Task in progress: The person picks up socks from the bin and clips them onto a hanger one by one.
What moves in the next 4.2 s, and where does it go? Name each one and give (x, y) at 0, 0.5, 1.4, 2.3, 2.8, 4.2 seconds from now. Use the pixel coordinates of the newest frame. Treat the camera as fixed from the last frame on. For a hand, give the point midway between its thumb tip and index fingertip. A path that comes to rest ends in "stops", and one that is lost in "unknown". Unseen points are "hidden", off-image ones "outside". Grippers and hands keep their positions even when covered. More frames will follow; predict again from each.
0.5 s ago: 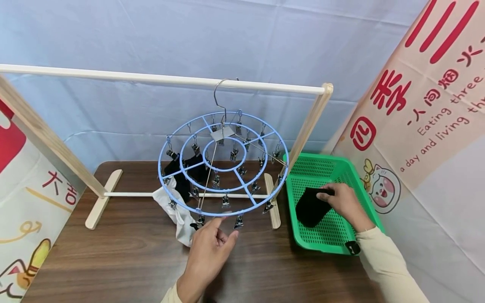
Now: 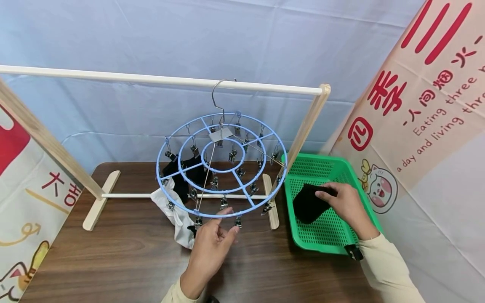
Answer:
black sock: (311, 203) (312, 201) (284, 227) (256, 240) (252, 242) (245, 243)
right hand: (323, 191) (321, 191) (292, 215) (260, 231) (255, 233) (246, 233)

